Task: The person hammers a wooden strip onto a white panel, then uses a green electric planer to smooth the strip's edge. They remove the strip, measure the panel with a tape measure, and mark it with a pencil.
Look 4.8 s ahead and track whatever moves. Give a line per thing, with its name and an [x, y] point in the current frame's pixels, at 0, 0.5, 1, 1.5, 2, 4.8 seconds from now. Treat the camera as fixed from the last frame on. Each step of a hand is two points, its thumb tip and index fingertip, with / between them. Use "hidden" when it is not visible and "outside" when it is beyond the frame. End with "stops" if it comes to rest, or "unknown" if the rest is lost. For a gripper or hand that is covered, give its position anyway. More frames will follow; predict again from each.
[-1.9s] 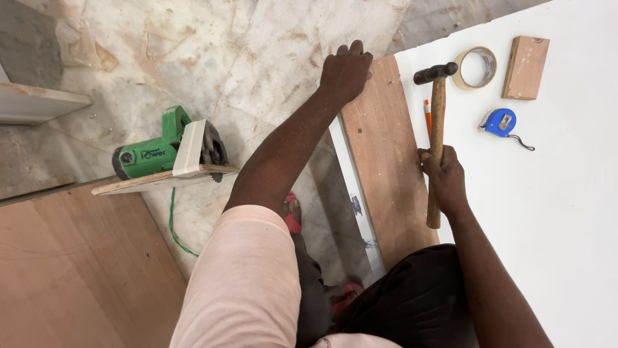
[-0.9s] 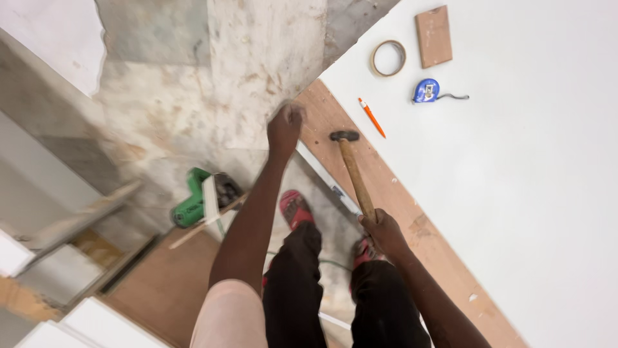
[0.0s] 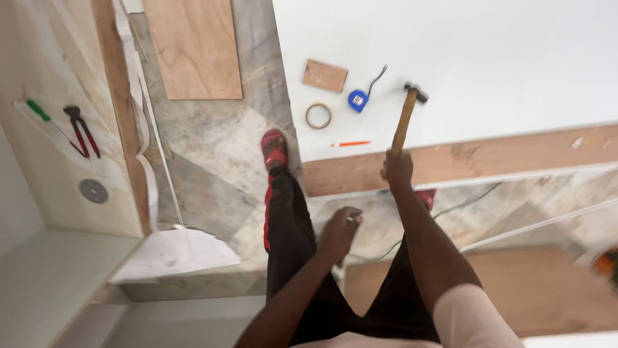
wooden-handled hammer: [403, 127] [352, 110] stops
green electric saw (planer) with wooden base: [328, 258] [328, 258] [328, 258] [328, 257] [351, 265] [306, 228]
left hand: [358, 222]/[357, 216] [303, 205]/[307, 193] [334, 184]/[365, 183] [333, 182]/[370, 179] [333, 181]/[371, 177] [296, 152]/[312, 154]
right hand: [388, 149]/[389, 158] [334, 179]/[337, 175] [300, 271]/[299, 265] [307, 249]/[311, 254] [336, 257]/[338, 260] [281, 229]/[288, 229]

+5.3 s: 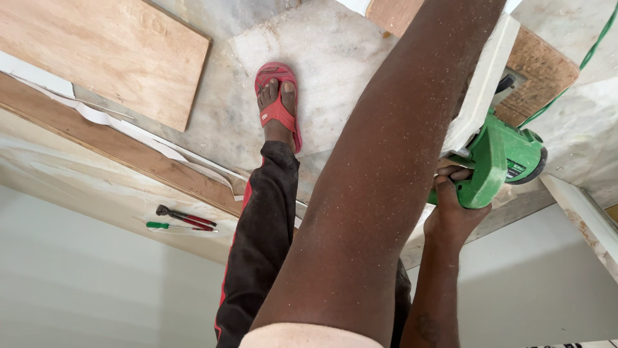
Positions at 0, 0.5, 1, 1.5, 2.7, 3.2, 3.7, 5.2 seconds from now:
green electric saw (planer) with wooden base: [494, 135] [504, 127] [512, 116] [518, 113] [574, 78] [608, 53] outside outside
right hand: [441, 178]/[455, 175] [447, 173]/[461, 170] [456, 168]/[470, 163] [457, 161]/[470, 156] [501, 135]/[514, 128] [528, 111]/[542, 105] [548, 90]/[562, 86] outside

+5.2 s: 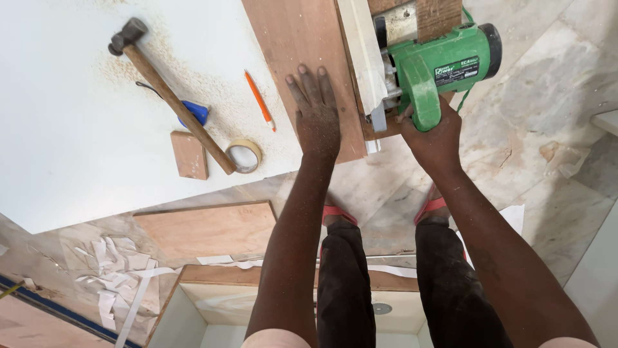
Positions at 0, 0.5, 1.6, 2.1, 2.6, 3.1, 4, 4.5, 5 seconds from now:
green electric saw (planer) with wooden base: [422, 66] [418, 55] [417, 31] [415, 18] outside outside outside outside outside
left hand: [319, 108]/[318, 69] [317, 110]/[317, 71] outside [280, 1]/outside [281, 4]/outside [281, 4]/outside [282, 5]/outside outside outside
right hand: [405, 118]/[409, 112] [402, 116]/[406, 107] [403, 98]/[407, 86] [401, 88]/[403, 77] [398, 73]/[401, 64] [395, 46]/[398, 35] outside outside outside

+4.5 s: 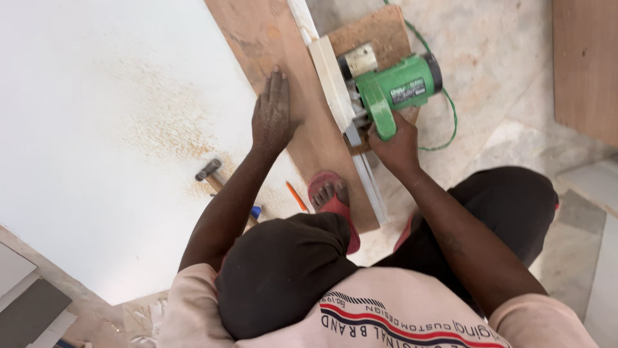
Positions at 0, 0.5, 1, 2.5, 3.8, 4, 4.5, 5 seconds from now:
green electric saw (planer) with wooden base: [377, 85] [372, 70] [369, 55] outside outside outside outside outside
left hand: [301, 123]/[281, 75] [268, 50]/outside [261, 41]/outside [263, 41]/outside [263, 35]/outside [250, 2]/outside outside outside
right hand: [372, 131]/[375, 122] [368, 118]/[371, 110] [364, 102]/[368, 87] [346, 54]/[348, 46] outside outside outside outside

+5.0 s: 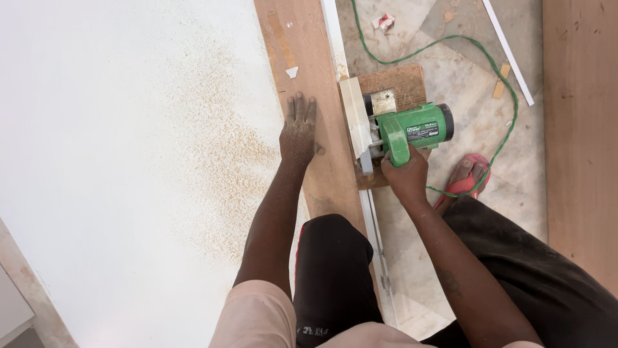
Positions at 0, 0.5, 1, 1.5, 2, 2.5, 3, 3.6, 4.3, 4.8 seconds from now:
green electric saw (planer) with wooden base: [396, 126] [390, 102] [385, 78] [382, 54] [380, 34] [375, 12] outside outside outside outside
left hand: [324, 154]/[310, 98] [323, 153]/[310, 96] [324, 153]/[310, 97] [326, 151]/[310, 95] [324, 151]/[310, 96] [303, 44]/outside outside outside outside outside
right hand: [386, 157]/[391, 149] [381, 135]/[385, 129] [376, 111]/[380, 105] [373, 81]/[378, 76] [369, 65]/[373, 59] [366, 45]/[369, 40] [364, 18]/[368, 14] outside outside outside

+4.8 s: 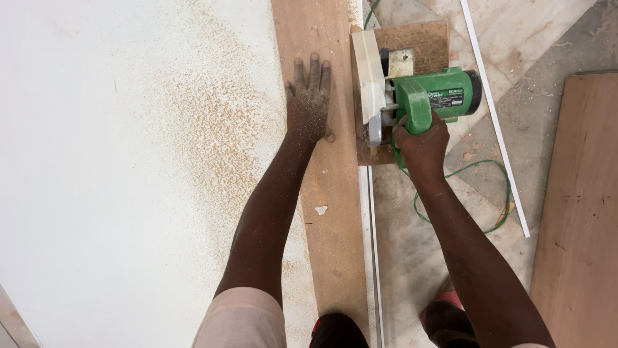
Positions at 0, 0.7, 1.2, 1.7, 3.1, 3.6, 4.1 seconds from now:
green electric saw (planer) with wooden base: [413, 94] [414, 47] [412, 19] outside outside outside outside
left hand: [335, 140]/[322, 61] [336, 140]/[322, 61] [336, 139]/[323, 62] [337, 134]/[324, 58] outside outside outside
right hand: [398, 127]/[402, 121] [397, 86]/[400, 81] [396, 58]/[402, 52] [397, 39]/[401, 34] outside outside outside

